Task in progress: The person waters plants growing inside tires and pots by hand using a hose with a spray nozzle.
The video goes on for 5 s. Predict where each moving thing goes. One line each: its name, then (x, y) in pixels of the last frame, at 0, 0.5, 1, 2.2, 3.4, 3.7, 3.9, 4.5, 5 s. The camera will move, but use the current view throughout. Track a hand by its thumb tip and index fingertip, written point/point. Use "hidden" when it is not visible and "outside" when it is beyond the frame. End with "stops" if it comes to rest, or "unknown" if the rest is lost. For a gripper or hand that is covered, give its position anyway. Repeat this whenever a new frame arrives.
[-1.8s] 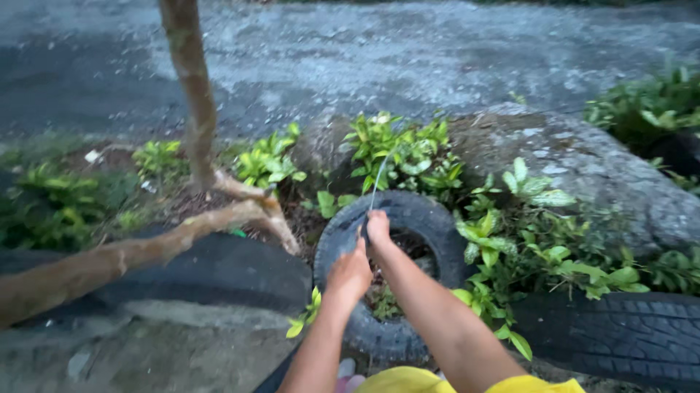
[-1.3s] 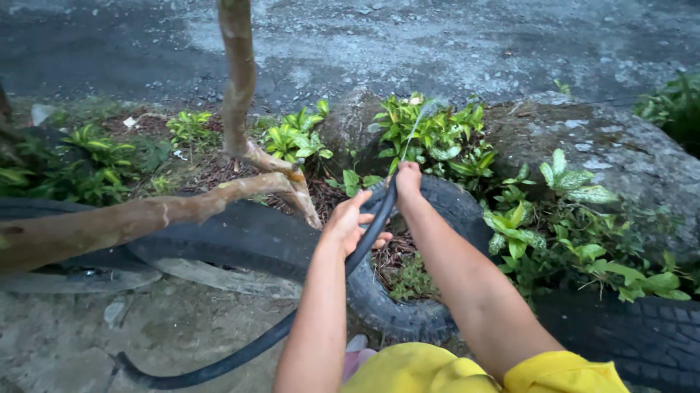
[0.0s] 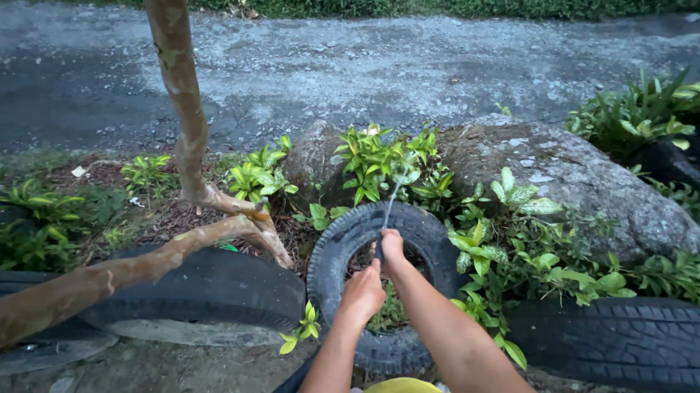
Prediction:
dark garden hose: (378, 252) (380, 261) (399, 280) (399, 273) (442, 289) (436, 291) (435, 294) (420, 305) (414, 309)
left hand: (372, 284)/(374, 263) (370, 286)/(375, 275) (384, 297)/(391, 288) (383, 298)/(388, 284) (429, 311)/(434, 294) (424, 313)/(429, 294) (425, 314)/(431, 294) (407, 314)/(411, 307) (396, 321)/(403, 311)
right hand: (384, 230)/(381, 231) (385, 237)/(380, 240) (409, 257)/(402, 261) (409, 256)/(407, 256) (468, 269)/(463, 268) (459, 272)/(455, 271) (460, 276)/(457, 276) (439, 287)/(436, 285) (428, 291)/(432, 293)

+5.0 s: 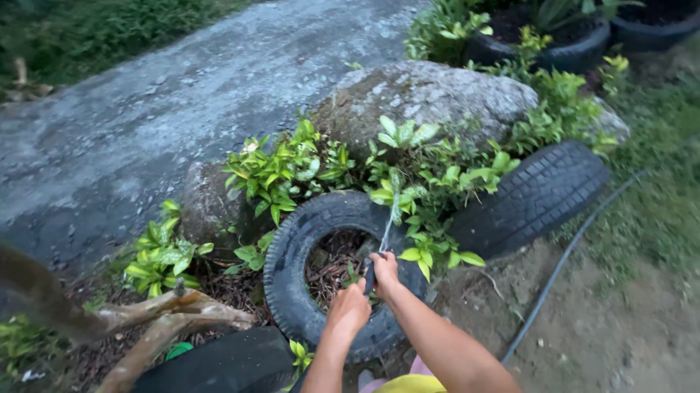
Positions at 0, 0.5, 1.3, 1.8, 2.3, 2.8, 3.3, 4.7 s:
dark garden hose: (370, 276) (383, 279) (449, 270) (456, 268) (408, 269) (459, 266) (400, 265) (387, 244)
left hand: (362, 298)/(363, 285) (377, 304)/(376, 288) (450, 293)/(446, 280) (457, 291)/(453, 272) (412, 294)/(407, 280) (457, 289)/(453, 272) (400, 293)/(397, 270) (397, 271)/(385, 248)
right hand: (371, 253)/(375, 251) (387, 257)/(396, 252) (453, 244)/(458, 242) (458, 244)/(463, 242) (406, 245)/(410, 242) (460, 243)/(466, 239) (397, 238)/(402, 232) (382, 214)/(387, 209)

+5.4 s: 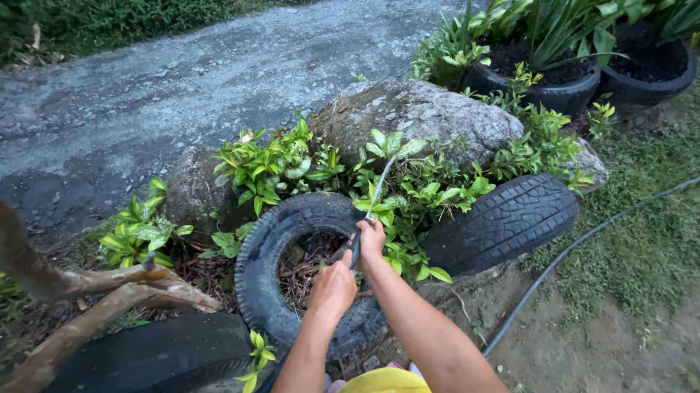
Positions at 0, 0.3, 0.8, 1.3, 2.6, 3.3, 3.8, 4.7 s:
dark garden hose: (355, 248) (353, 246) (351, 246) (350, 248) (339, 284) (374, 306) (369, 310) (368, 310)
left hand: (351, 272)/(349, 252) (350, 270)/(347, 250) (348, 270)/(344, 253) (347, 275)/(344, 253) (334, 309)/(332, 291) (371, 327)/(369, 306) (364, 333)/(361, 319) (363, 333)/(362, 313)
right hand: (359, 224)/(365, 220) (356, 220)/(362, 217) (354, 220)/(360, 217) (353, 224)/(358, 220) (343, 259)/(346, 254) (387, 277)/(384, 276) (376, 289)/(373, 290) (377, 282)/(374, 281)

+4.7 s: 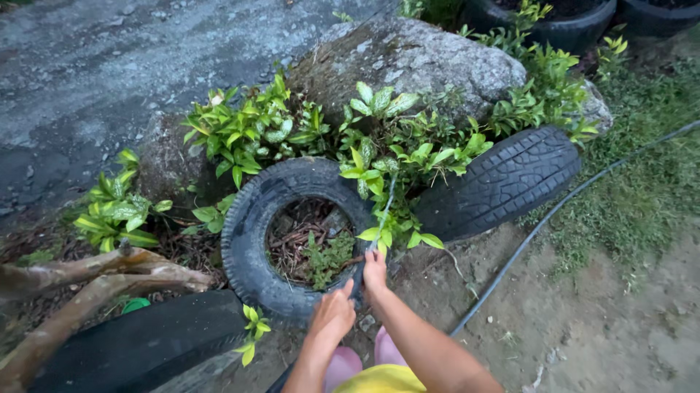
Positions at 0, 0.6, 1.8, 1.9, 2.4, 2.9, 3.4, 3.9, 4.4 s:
dark garden hose: (358, 277) (336, 256) (264, 229) (269, 231) (346, 239) (405, 243) (451, 231) (478, 201) (505, 166)
left hand: (351, 303)/(350, 282) (330, 283)/(329, 265) (254, 260)/(249, 236) (260, 259)/(254, 236) (339, 266)/(336, 241) (399, 272)/(396, 246) (450, 255)/(447, 229) (482, 224)/(479, 198) (517, 183)/(509, 161)
right hand: (367, 248)/(364, 246) (343, 226)/(342, 225) (269, 200)/(272, 196) (276, 201)/(279, 197) (355, 210)/(361, 207) (413, 213)/(417, 210) (458, 203)/(463, 200) (483, 175)/(486, 172) (501, 146)/(503, 142)

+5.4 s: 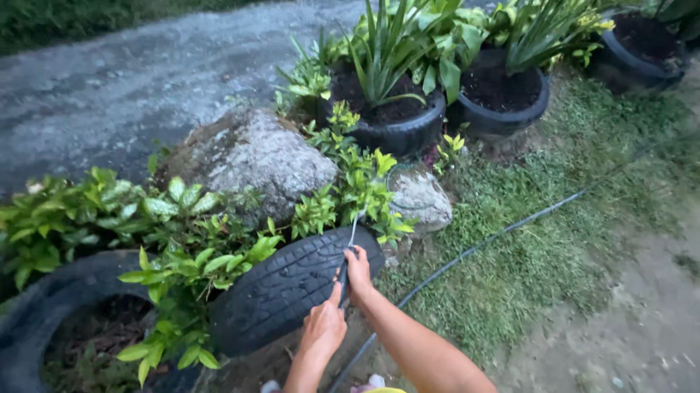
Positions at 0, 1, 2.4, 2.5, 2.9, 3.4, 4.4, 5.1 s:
dark garden hose: (343, 279) (329, 249) (334, 234) (333, 234) (317, 236) (270, 211) (267, 204) (264, 191)
left hand: (342, 312)/(335, 285) (326, 288)/(321, 254) (325, 273)/(321, 247) (324, 272)/(321, 246) (313, 272)/(305, 247) (260, 253)/(255, 228) (265, 246)/(254, 223) (269, 234)/(253, 207)
right hand: (345, 252)/(348, 247) (334, 215)/(344, 205) (347, 196)/(350, 194) (348, 196)/(349, 194) (328, 198)/(328, 199) (282, 183)/(280, 185) (279, 169)/(275, 172) (273, 151)/(271, 153)

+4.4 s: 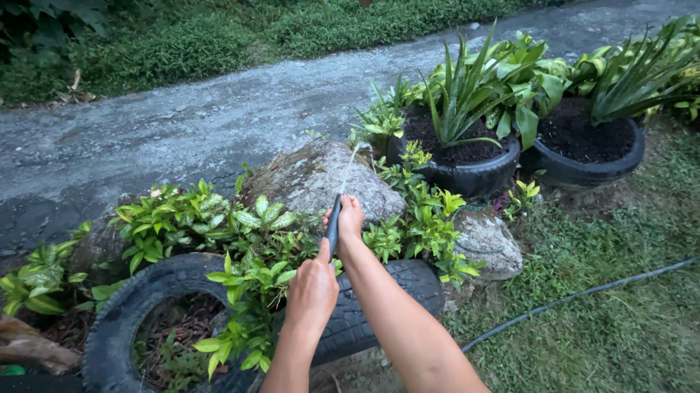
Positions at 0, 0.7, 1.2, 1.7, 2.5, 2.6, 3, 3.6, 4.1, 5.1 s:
dark garden hose: (332, 227) (332, 215) (339, 233) (341, 230) (349, 229) (350, 227) (347, 225) (344, 212) (342, 204) (349, 211)
left hand: (330, 266)/(322, 243) (335, 255)/(324, 229) (338, 267)/(329, 245) (341, 265)/(333, 243) (349, 262)/(341, 241) (351, 263)/(341, 241) (350, 260)/(339, 237) (346, 253)/(335, 228) (345, 244)/(333, 219) (350, 251)/(340, 227)
right hand: (344, 196)/(341, 199) (342, 179)/(339, 181) (348, 202)/(344, 205) (349, 201)/(347, 204) (357, 201)/(355, 205) (358, 200)/(356, 203) (354, 196)/(352, 199) (352, 184)/(350, 188) (350, 176)/(348, 180) (358, 181)/(355, 185)

